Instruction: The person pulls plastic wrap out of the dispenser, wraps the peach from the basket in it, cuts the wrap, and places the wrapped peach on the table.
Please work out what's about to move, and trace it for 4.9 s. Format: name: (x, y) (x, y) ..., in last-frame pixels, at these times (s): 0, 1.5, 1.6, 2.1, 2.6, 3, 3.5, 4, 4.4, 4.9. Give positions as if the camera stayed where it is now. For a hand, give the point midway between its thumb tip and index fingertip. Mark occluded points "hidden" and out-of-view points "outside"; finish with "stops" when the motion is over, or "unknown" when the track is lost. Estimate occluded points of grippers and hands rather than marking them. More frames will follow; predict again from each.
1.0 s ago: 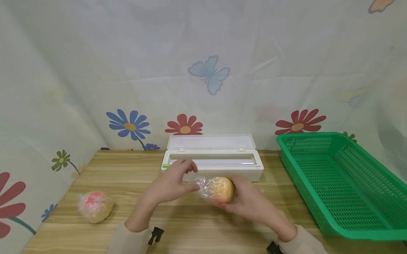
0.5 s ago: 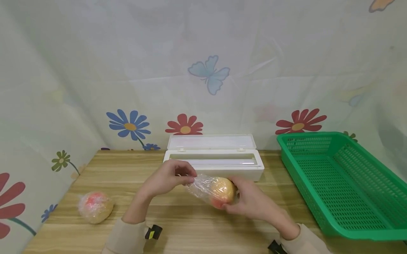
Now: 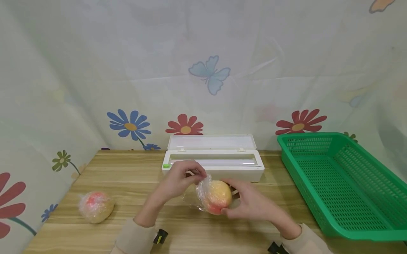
plastic-wrapped peach: (218, 197) (223, 180) (223, 180) (223, 182) (220, 183) (210, 166) (220, 169) (229, 177) (231, 182) (230, 186)
left hand: (208, 176) (227, 174) (227, 175) (228, 177) (220, 178) (211, 163) (221, 167) (229, 178) (230, 184) (228, 187)
right hand: (222, 195) (227, 179) (227, 180) (226, 180) (228, 176) (235, 178) (235, 165) (235, 166) (244, 166) (241, 169)

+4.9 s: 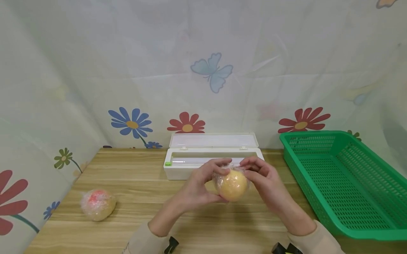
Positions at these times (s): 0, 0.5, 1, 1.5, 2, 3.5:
plastic-wrapped peach: (232, 185) (239, 197) (227, 173) (232, 171) (227, 178) (145, 162)
left hand: (231, 186) (239, 196) (228, 172) (226, 167) (227, 176) (149, 158)
right hand: (244, 168) (244, 167) (234, 169) (237, 170) (233, 171) (232, 177)

